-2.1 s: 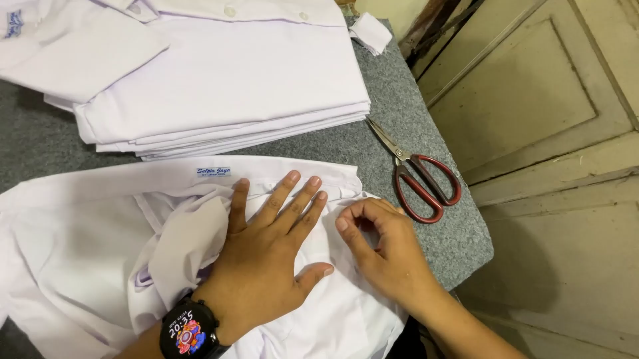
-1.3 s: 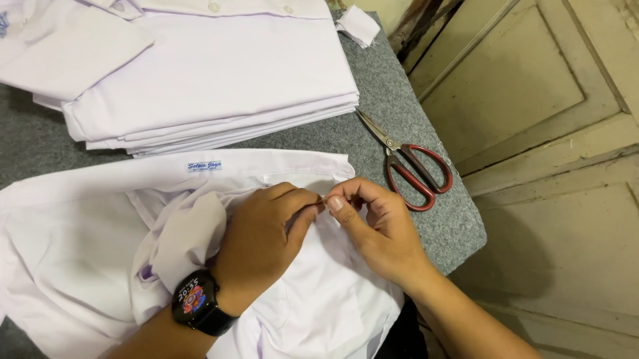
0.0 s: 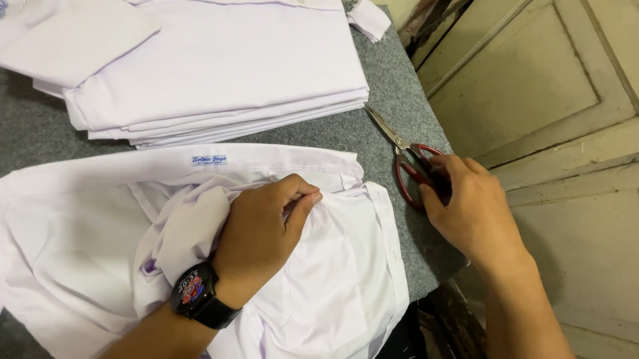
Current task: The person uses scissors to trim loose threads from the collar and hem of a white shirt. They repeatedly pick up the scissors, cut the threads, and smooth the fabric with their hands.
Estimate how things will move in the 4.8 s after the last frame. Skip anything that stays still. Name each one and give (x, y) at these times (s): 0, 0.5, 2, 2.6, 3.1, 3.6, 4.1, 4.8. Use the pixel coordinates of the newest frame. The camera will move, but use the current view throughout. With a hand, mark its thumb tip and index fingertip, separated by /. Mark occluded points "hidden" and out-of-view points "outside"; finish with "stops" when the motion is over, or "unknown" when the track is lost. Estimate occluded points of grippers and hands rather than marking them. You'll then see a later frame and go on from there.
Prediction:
red-handled scissors: (406, 152) (429, 173) (372, 201) (361, 199) stops
right hand: (427, 187)/(433, 162) (454, 215)/(443, 163) (399, 225)/(375, 173) (384, 218)/(363, 174) (383, 219)/(364, 173) (381, 216)/(363, 175) (381, 222)/(366, 175) (379, 224)/(363, 172)

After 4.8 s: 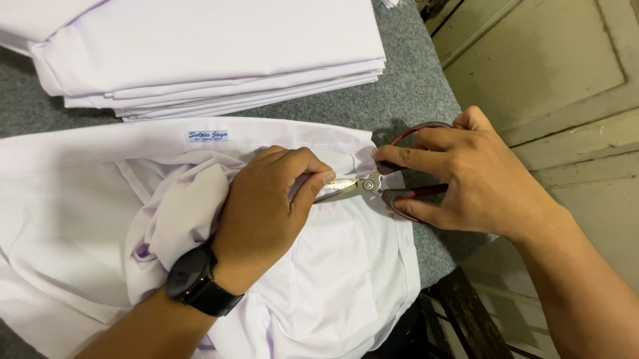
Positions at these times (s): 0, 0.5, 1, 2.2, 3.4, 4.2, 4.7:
red-handled scissors: (376, 183) (371, 179) (368, 179) (367, 181) (357, 182) (374, 185) (398, 188)
left hand: (327, 175)/(320, 185) (324, 169)/(315, 185) (324, 167)/(316, 183) (320, 165)/(314, 180) (318, 165)/(316, 173) (314, 157)/(309, 171) (341, 184)/(338, 198)
right hand: (391, 210)/(377, 153) (389, 204)/(367, 147) (387, 204)/(361, 149) (382, 205)/(364, 148) (373, 208)/(345, 153) (394, 210)/(364, 152) (368, 218)/(388, 166)

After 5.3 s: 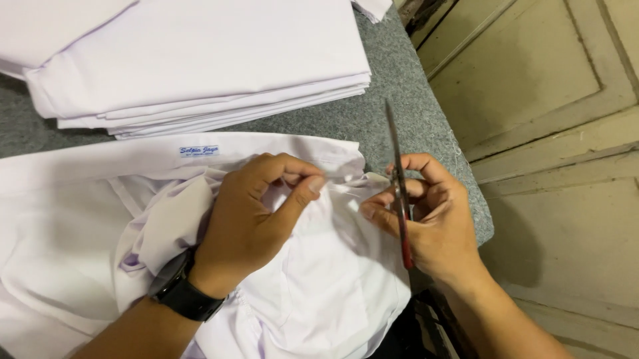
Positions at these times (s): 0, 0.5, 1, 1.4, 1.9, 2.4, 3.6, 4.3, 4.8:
red-handled scissors: (400, 187) (485, 153) (496, 165) (445, 195) (407, 225) (387, 209) (356, 199) (356, 201) (351, 201)
left hand: (318, 183)/(325, 181) (312, 197)/(316, 187) (316, 203)/(332, 204) (317, 199)/(322, 205) (307, 199)/(317, 204) (299, 194)/(317, 203) (308, 195)/(322, 199) (311, 194)/(318, 205) (304, 196)/(318, 201)
right hand: (364, 211)/(388, 175) (456, 157)/(484, 142) (467, 173)/(497, 153) (422, 205)/(440, 180) (408, 253)/(411, 208) (394, 235)/(392, 190) (380, 215)/(371, 170) (378, 216)/(372, 175) (368, 216)/(368, 174)

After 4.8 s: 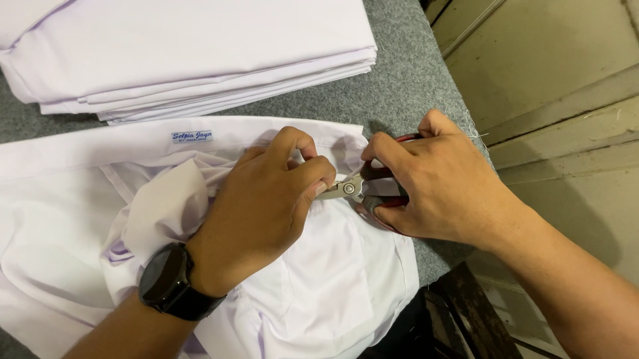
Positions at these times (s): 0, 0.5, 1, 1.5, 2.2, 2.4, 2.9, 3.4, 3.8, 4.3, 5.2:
red-handled scissors: (356, 187) (357, 188) (367, 187) (468, 167) (497, 157) (491, 170) (475, 205) (449, 204) (396, 233) (484, 179) (385, 210)
white shirt with blue label: (177, 221) (177, 222) (178, 221) (184, 227) (184, 227) (184, 227) (188, 236) (198, 234) (199, 235) (166, 229) (189, 247)
left hand: (305, 183)/(321, 188) (306, 183)/(322, 188) (308, 170)/(317, 177) (363, 200)/(359, 215) (438, 164)/(423, 174) (370, 205)/(378, 193) (363, 244)/(365, 236) (357, 222)/(356, 240) (364, 233)/(358, 239) (318, 226)/(317, 209) (270, 309)/(276, 314)
right hand: (374, 204)/(375, 159) (370, 210)/(376, 157) (368, 213)/(383, 159) (445, 175)/(469, 162) (477, 167)/(497, 154) (466, 190)/(471, 168) (463, 236)/(464, 204) (422, 230)/(443, 204) (375, 253)/(384, 227) (451, 188)/(470, 164) (386, 230)/(387, 201)

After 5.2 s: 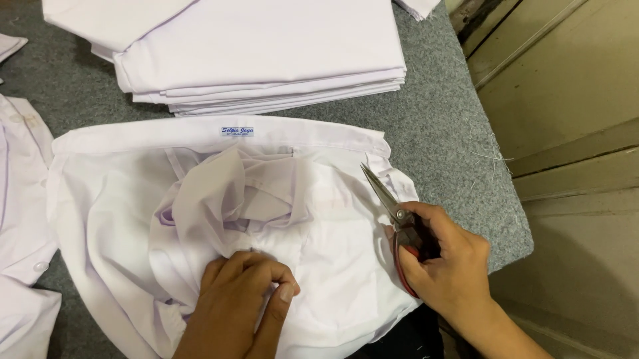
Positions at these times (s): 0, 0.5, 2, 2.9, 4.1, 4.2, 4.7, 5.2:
red-handled scissors: (402, 219) (401, 217) (374, 257) (355, 262) (348, 269) (358, 264) (481, 196) (471, 204)
white shirt with blue label: (225, 224) (222, 227) (183, 203) (188, 206) (196, 206) (196, 206) (221, 217) (221, 217)
left hand: (285, 289)/(289, 297) (287, 262)/(279, 284) (343, 217)/(321, 247) (339, 223)/(330, 250) (346, 223)/(329, 254) (344, 222)/(328, 249) (362, 202)/(366, 223) (371, 211)/(372, 232)
right hand: (401, 239)/(405, 211) (404, 240)/(405, 208) (381, 276)/(369, 230) (357, 265)/(361, 242) (351, 268)/(356, 248) (360, 279)/(368, 253) (470, 221)/(487, 182) (372, 252)/(365, 242)

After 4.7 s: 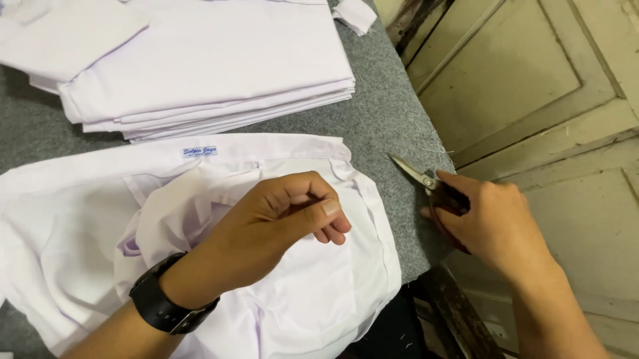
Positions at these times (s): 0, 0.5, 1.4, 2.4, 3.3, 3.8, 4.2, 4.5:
red-handled scissors: (435, 187) (428, 196) stops
white shirt with blue label: (185, 234) (185, 234) (185, 234) (185, 234) (185, 234) (185, 234) (199, 246) (195, 244)
left hand: (334, 205)/(339, 224) (343, 212)/(346, 232) (363, 285)/(381, 242) (364, 285)/(394, 260) (365, 288)/(395, 260) (363, 284)/(390, 262) (396, 247)/(386, 245) (389, 236)/(379, 246)
right hand: (430, 211)/(439, 174) (348, 250)/(341, 243) (461, 197)/(463, 179) (397, 233)/(399, 233) (394, 239)/(398, 240) (402, 236)/(404, 241) (403, 237)/(407, 243) (433, 222)/(438, 207)

